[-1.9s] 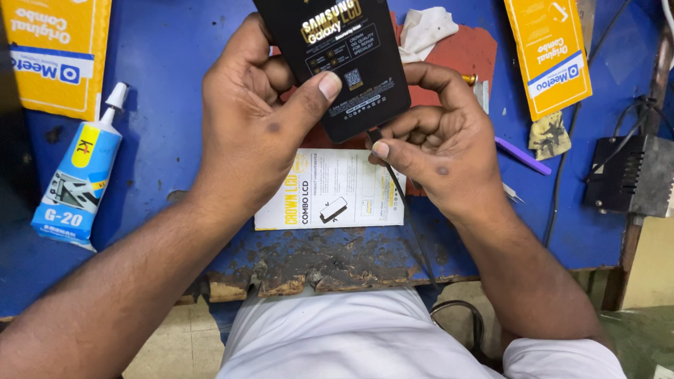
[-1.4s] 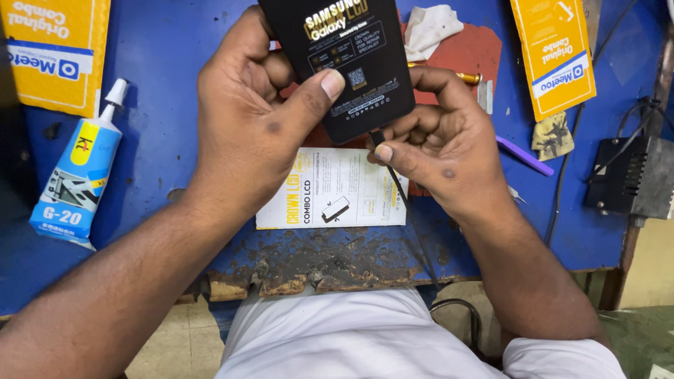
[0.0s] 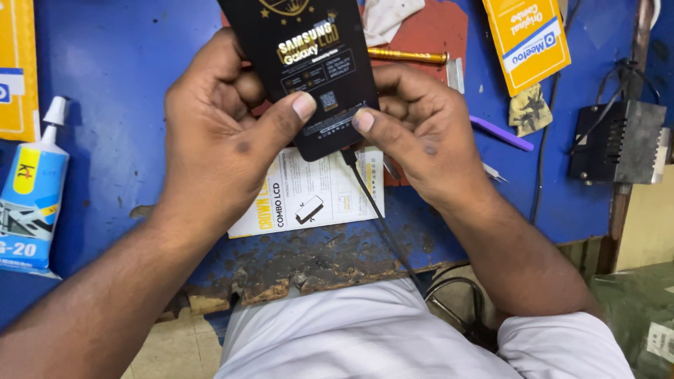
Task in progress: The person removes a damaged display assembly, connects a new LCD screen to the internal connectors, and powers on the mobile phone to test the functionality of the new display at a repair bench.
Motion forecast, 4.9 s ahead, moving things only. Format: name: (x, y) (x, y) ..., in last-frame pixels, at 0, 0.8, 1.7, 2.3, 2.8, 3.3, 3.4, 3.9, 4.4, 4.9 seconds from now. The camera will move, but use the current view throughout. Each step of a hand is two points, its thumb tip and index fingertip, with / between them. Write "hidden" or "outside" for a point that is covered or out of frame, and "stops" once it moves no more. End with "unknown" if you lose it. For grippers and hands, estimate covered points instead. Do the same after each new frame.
black smartphone: (302, 58) (308, 45) (279, 124) (335, 149) (359, 207) (366, 206) (365, 205) (366, 205) (372, 208) (359, 216)
black charging cable: (388, 232) (396, 231) (422, 262) (446, 291) stops
metal tweezers: (490, 171) hidden hidden (449, 141) (620, 239) (551, 290) (553, 294) (558, 304) (520, 344) (543, 293)
left hand: (309, 100)/(293, 46) (315, 98)/(295, 30) (328, 131)/(326, 122) (352, 132)/(354, 110) (397, 204)/(422, 175) (386, 205)/(424, 174) (386, 205)/(423, 174) (389, 205)/(422, 172) (393, 202)/(422, 180) (387, 218)/(430, 195)
right hand: (365, 113)/(355, 85) (366, 115)/(361, 76) (368, 149)/(376, 117) (482, 156)/(481, 136) (540, 222)/(569, 221) (435, 236)/(479, 243) (433, 236)/(480, 245) (437, 245)/(484, 250) (416, 263)/(452, 264) (427, 258)/(465, 256)

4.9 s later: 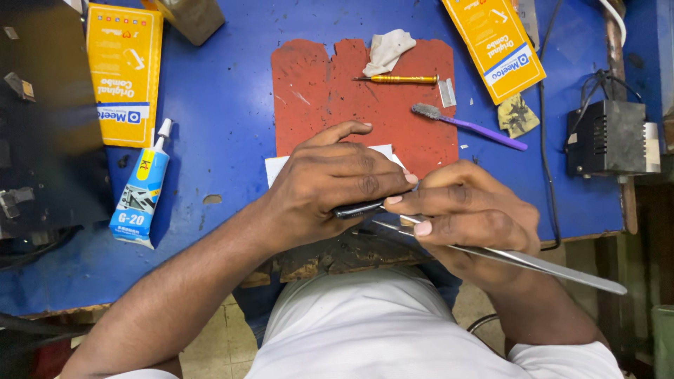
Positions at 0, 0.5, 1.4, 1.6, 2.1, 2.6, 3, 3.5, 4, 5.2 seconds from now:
black smartphone: (358, 207) (356, 209) (357, 208) (357, 208) (358, 209) (355, 211) (350, 212) (349, 208) (353, 212) (262, 100)
black charging cable: (409, 247) (409, 247) (409, 247) (409, 247) (409, 247) (409, 247) (409, 247) (409, 247) (409, 247) (365, 229)
metal tweezers: (500, 254) (491, 228) (499, 254) (503, 253) (513, 251) (498, 252) (490, 256) (495, 244) (495, 249) (383, 125)
left hand: (384, 212)/(410, 185) (384, 217)/(407, 190) (386, 208)/(404, 183) (386, 209)/(404, 185) (385, 209)/(403, 184) (382, 207)/(402, 186) (381, 221)/(406, 190) (379, 216)/(401, 189) (384, 213)/(402, 192) (237, 56)/(264, 47)
right hand: (406, 233)/(428, 223) (422, 233)/(439, 222) (400, 234)/(423, 221) (403, 240)/(425, 223) (413, 240)/(435, 221) (403, 241)/(423, 223) (406, 245)/(425, 232) (414, 234)/(432, 226) (408, 239)/(427, 226) (374, 244)/(378, 227)

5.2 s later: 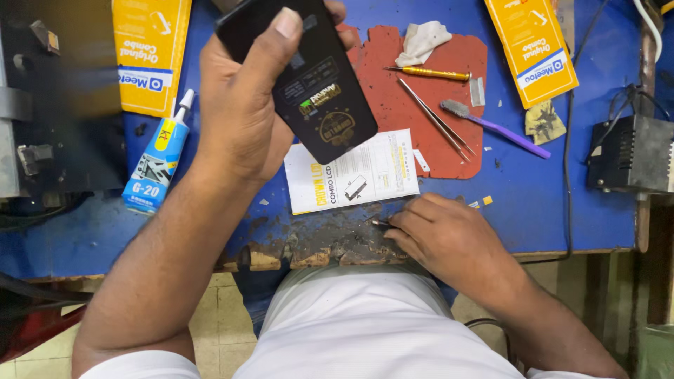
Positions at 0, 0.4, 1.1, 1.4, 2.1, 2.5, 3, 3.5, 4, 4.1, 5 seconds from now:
black smartphone: (303, 76) (350, 91) (372, 161) (376, 166) (365, 146) (345, 98) (365, 61) (365, 62) (322, 40) (323, 41) (342, 53)
black charging cable: (383, 224) (507, 233) (421, 158) (416, 163) (398, 150) (450, 251) (380, 245) (389, 228) (395, 211) (396, 212) (392, 217)
left hand: (286, 23)/(312, 17) (367, 106)/(376, 57) (381, 149)/(412, 116) (387, 157)/(408, 126) (372, 164)/(406, 62) (309, 44)/outside (341, 60)/(340, 33) (346, 73)/(344, 51) (305, 41)/(290, 20) (304, 36)/(291, 16) (320, 58)/(309, 31)
right hand: (389, 240)/(395, 223) (471, 173)/(479, 156) (439, 168)/(432, 142) (435, 176)/(425, 150) (404, 168)/(412, 149) (410, 128)/(398, 96) (377, 129)/(375, 81) (384, 128)/(384, 75) (380, 140)/(380, 91) (379, 142)/(382, 88) (386, 132)/(382, 83)

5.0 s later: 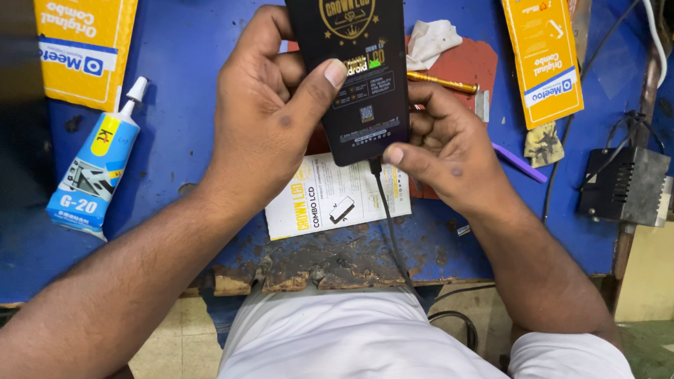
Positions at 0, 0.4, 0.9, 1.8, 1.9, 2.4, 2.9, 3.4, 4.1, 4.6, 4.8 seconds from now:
black smartphone: (353, 65) (366, 80) (355, 100) (370, 92) (378, 89) (379, 89) (444, 72) (459, 65) (458, 67) (472, 68) (488, 76)
black charging cable: (393, 240) (390, 248) (392, 261) (390, 258) (391, 258) (391, 257) (432, 258) (440, 252) (448, 255) (452, 254) (467, 259)
left hand: (334, 70)/(324, 39) (351, 85)/(345, 57) (338, 56)/(331, 34) (234, 113)/outside (201, 148)/outside (208, 181)/outside (311, 58)/(291, 65) (290, 161)/(339, 145) (177, 13)/outside (153, 8)/outside (224, 42)/outside
right hand: (388, 150)/(385, 99) (390, 144)/(386, 110) (384, 162)/(379, 131) (392, 156)/(389, 120) (394, 155)/(390, 117) (396, 155)/(393, 118) (462, 131)/(431, 83) (469, 118)/(451, 61) (474, 99)/(441, 61) (493, 115)/(469, 91) (501, 118)/(463, 90)

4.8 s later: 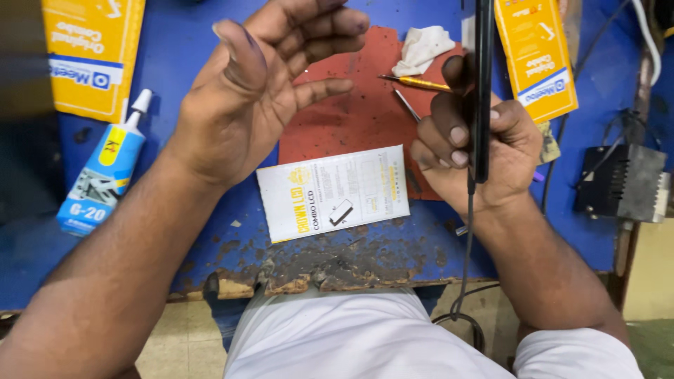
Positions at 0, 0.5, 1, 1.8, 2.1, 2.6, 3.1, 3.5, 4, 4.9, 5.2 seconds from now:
black smartphone: (481, 74) (476, 78) (397, 112) (355, 134) (351, 159) (357, 154) (360, 152) (354, 142) (342, 127) (350, 91) (346, 95)
black charging cable: (468, 253) (467, 257) (411, 264) (415, 259) (420, 264) (429, 270) (432, 271) (434, 267) (431, 256) (433, 245) (423, 249)
left hand: (226, 41)/outside (314, 82)/(344, 10) (348, 85)/(365, 23) (323, 67)/(337, 80) (337, 100)/(306, 129) (354, 143)/(353, 120) (352, 146)/(363, 121) (342, 131)/(347, 103) (315, 115)/(314, 79) (324, 61)/(329, 45) (328, 74)/(330, 51)
right hand: (495, 114)/(458, 88) (491, 119)/(445, 80) (411, 152)/(409, 105) (389, 168)/(383, 131) (387, 189)/(381, 149) (377, 185)/(379, 141) (378, 184)/(383, 146) (382, 176)/(392, 152) (389, 172)/(396, 151) (407, 145)/(396, 129) (399, 156)/(390, 131)

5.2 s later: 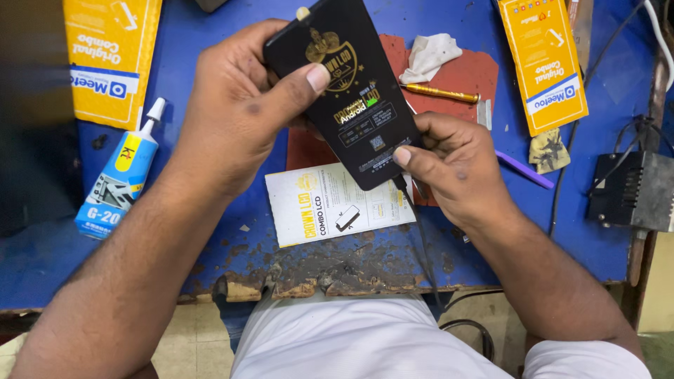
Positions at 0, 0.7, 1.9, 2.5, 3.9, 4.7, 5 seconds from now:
black smartphone: (344, 95) (356, 123) (365, 122) (364, 120) (364, 104) (335, 85) (341, 88)
black charging cable: (424, 249) (409, 267) (410, 268) (410, 269) (407, 256) (418, 233) (417, 235)
left hand: (323, 75)/(326, 52) (346, 107)/(349, 81) (326, 68)/(344, 82) (333, 92)/(341, 68) (358, 132)/(360, 100) (328, 91)/(327, 64) (334, 102)/(334, 72)
right hand: (400, 155)/(390, 130) (383, 168)/(371, 132) (389, 169)/(382, 140) (388, 168)/(379, 137) (396, 150)/(389, 115) (381, 167)/(385, 122) (381, 173)/(384, 116)

